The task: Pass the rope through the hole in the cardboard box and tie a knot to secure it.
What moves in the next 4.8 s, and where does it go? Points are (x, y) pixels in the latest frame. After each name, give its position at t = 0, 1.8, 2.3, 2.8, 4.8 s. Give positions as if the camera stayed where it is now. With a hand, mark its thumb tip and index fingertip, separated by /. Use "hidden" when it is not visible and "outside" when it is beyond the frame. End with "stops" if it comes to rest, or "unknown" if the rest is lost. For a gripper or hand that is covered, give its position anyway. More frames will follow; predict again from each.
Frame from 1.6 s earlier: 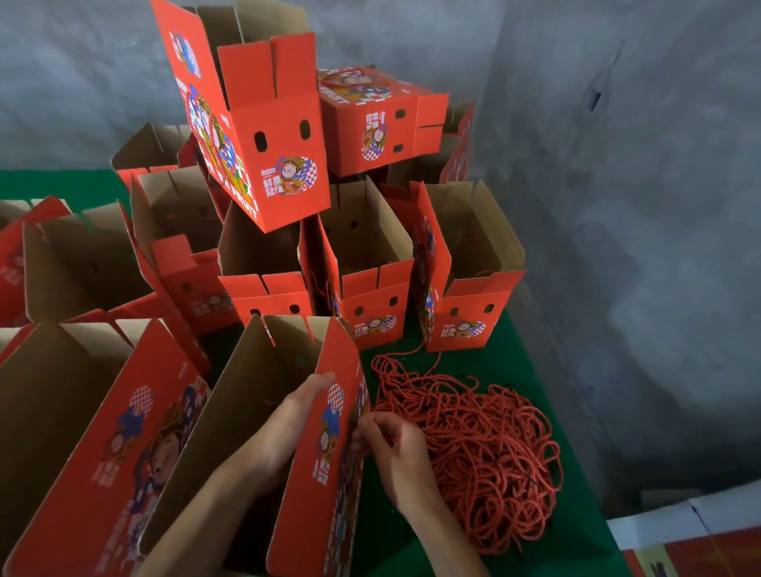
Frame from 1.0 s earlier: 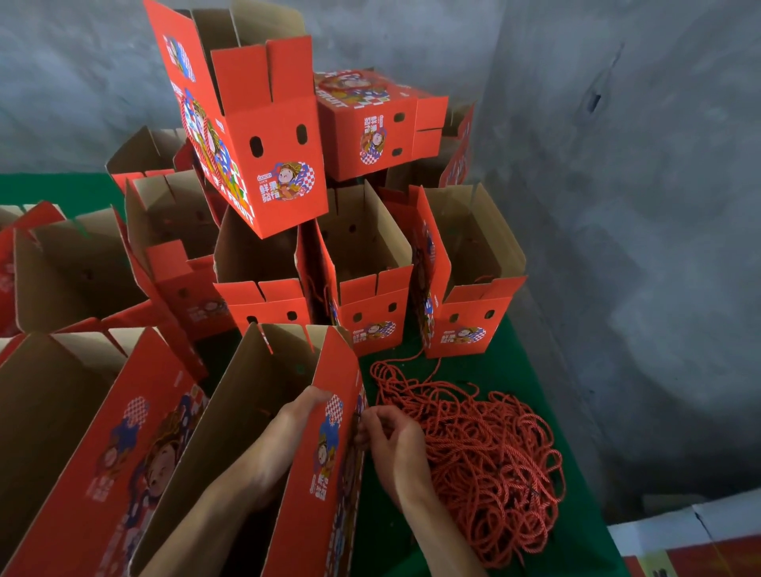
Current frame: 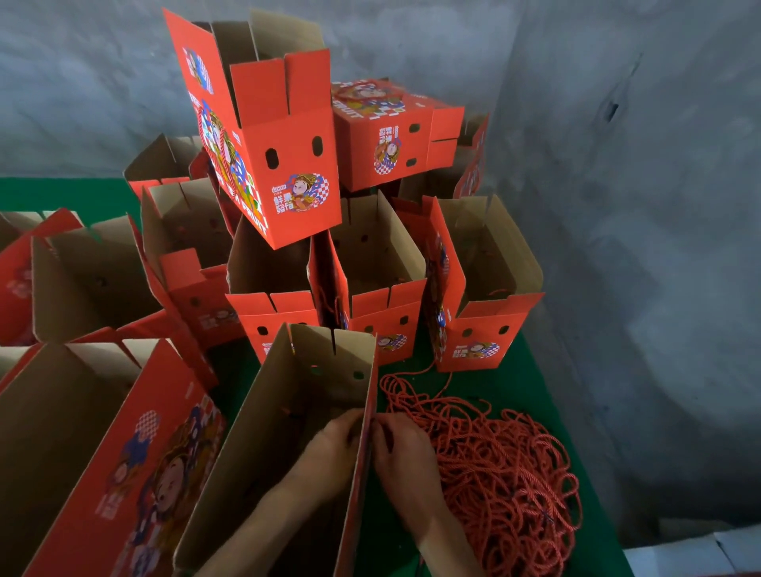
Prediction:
red cardboard fruit box: (291, 458) (276, 457) (270, 457) (268, 458) hidden
short red rope: (371, 422) (380, 425) (372, 435) (344, 485) hidden
left hand: (359, 417)/(369, 412) (354, 413)/(364, 412) (316, 450)/(326, 441) (311, 406)/(319, 431) unknown
right hand: (375, 421)/(366, 421) (402, 479)/(395, 466) (369, 479)/(360, 477) (341, 487)/(337, 486) unknown

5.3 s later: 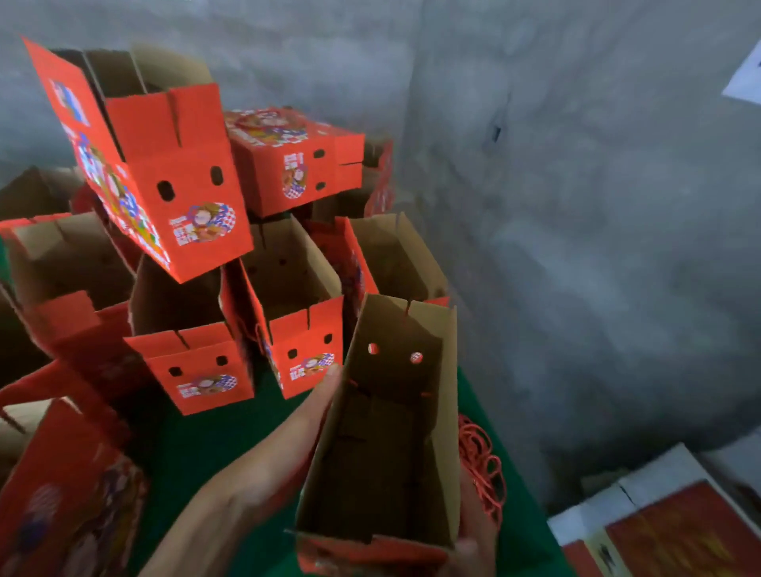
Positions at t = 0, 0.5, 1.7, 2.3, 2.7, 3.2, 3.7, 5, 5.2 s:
red cardboard fruit box: hidden (412, 391) (380, 294) (364, 270) (358, 256) stops
red cardboard fruit box: (59, 500) (59, 500) (59, 500) (59, 500) (59, 500) (59, 500) (59, 500) (92, 544) (158, 519)
short red rope: hidden hidden hidden hidden hidden hidden (331, 418) (281, 391) (319, 384)

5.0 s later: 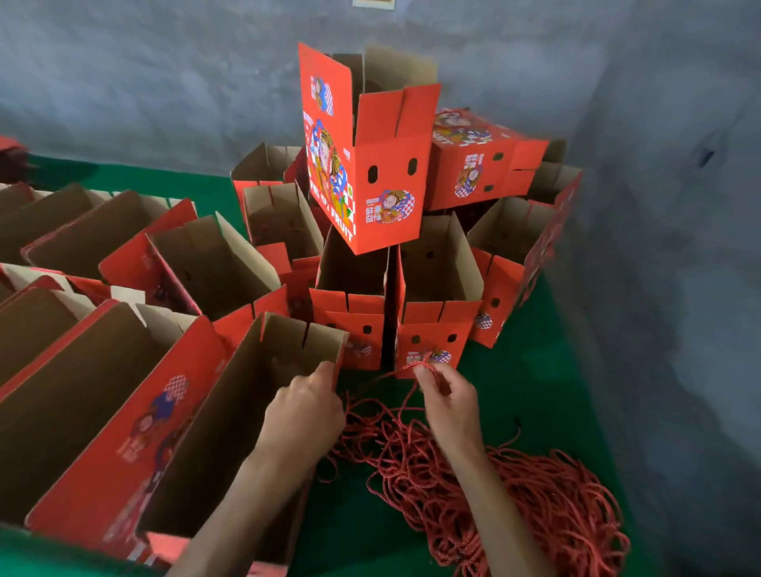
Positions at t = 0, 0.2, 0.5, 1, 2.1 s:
red cardboard fruit box: (250, 440) (297, 443) (347, 453) (352, 454) (343, 456)
short red rope: (422, 375) (456, 381) (479, 387) (506, 396) (422, 418)
left hand: (329, 386)/(336, 377) (372, 391)/(382, 381) (417, 396)/(426, 392) (432, 401)/(447, 393) (407, 354)/(430, 409)
right hand: (419, 365)/(414, 379) (448, 376)/(445, 388) (484, 376)/(467, 390) (505, 376)/(488, 386) (415, 408)/(420, 442)

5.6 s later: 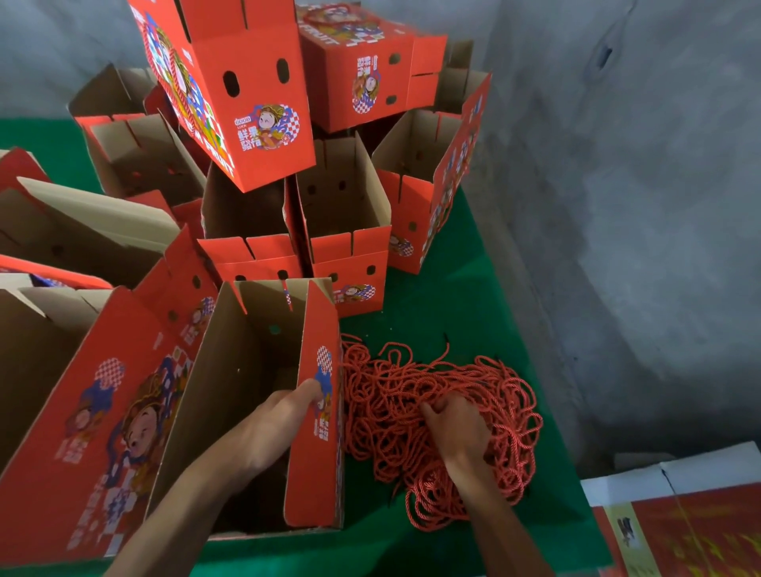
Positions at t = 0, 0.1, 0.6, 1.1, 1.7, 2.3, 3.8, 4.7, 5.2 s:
red cardboard fruit box: (259, 404) (261, 405) (256, 401) (256, 399) (259, 401) (249, 406) (318, 384) (237, 407) (219, 412)
short red rope: (426, 407) (429, 406) (350, 439) (343, 441) (343, 430) (338, 438) hidden hidden hidden
short red rope: hidden hidden hidden hidden hidden hidden hidden (414, 360) (444, 335)
left hand: (317, 405)/(331, 418) (318, 396)/(326, 411) (311, 403)/(317, 403) (297, 380)/(280, 371) (328, 390)/(340, 431) (328, 442)/(330, 427) (343, 365)/(355, 326) (317, 386)/(316, 339) (314, 374)/(309, 316)
right hand: (424, 399)/(434, 418) (428, 401)/(430, 416) (349, 439)/(360, 438) (346, 438)/(343, 444) (343, 429)/(338, 453) (391, 424)/(384, 404) (477, 380)/(468, 366) (415, 362)/(414, 363) (461, 323)/(451, 321)

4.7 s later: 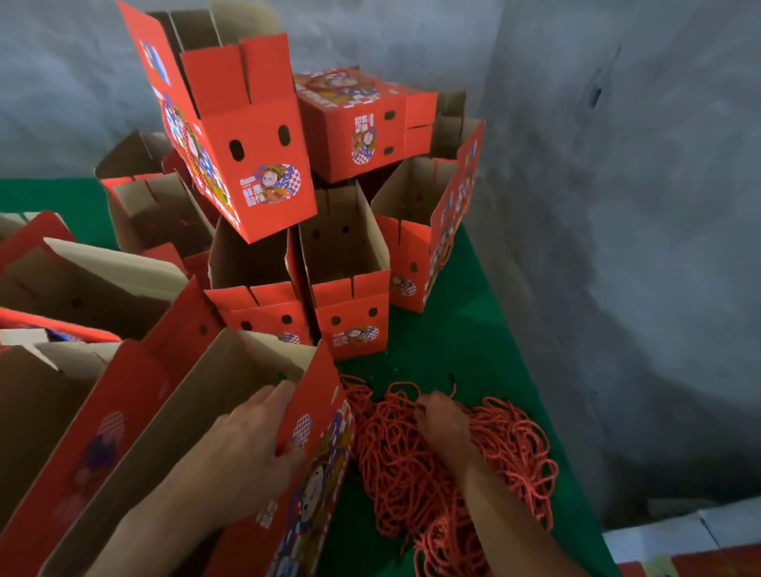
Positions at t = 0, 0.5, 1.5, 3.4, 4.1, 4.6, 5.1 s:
red cardboard fruit box: (232, 464) (214, 469) (218, 470) (220, 474) (210, 478) (238, 456) (234, 449)
short red rope: (419, 402) (444, 380) (431, 422) (391, 399) (384, 401) (370, 400) (322, 475)
left hand: (313, 439)/(313, 389) (311, 426)/(307, 366) (314, 417)/(322, 401) (282, 421)/(289, 423) (300, 442)/(307, 442) (281, 436)/(285, 443) (292, 422)/(294, 446)
right hand: (420, 405)/(419, 405) (459, 368)/(450, 365) (433, 437)/(429, 440) (394, 411)/(394, 399) (381, 407)/(376, 418) (377, 397)/(364, 401) (320, 483)/(316, 474)

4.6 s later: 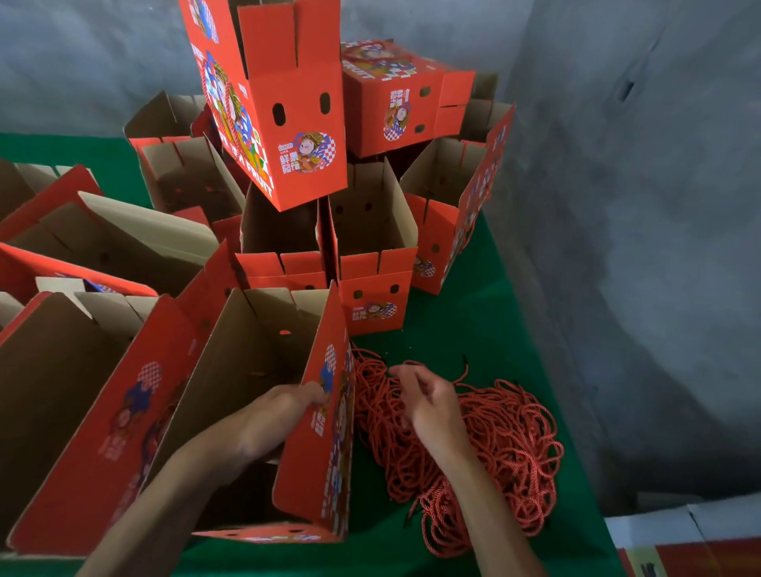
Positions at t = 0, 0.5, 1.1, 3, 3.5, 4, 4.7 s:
red cardboard fruit box: (264, 414) (265, 406) (277, 408) (320, 343) (365, 241) (431, 39) (413, 61)
short red rope: hidden hidden hidden (255, 389) (252, 304) (326, 104) hidden
short red rope: (395, 371) (347, 436) (351, 440) hidden hidden hidden hidden
left hand: (305, 399)/(308, 406) (321, 385)/(318, 408) (346, 365)/(365, 403) (383, 407)/(401, 396) (495, 299)/(493, 304) (533, 85)/(548, 93) (409, 131)/(415, 66)
right hand: (402, 368)/(388, 371) (345, 443)/(341, 435) (346, 448)/(353, 444) unknown

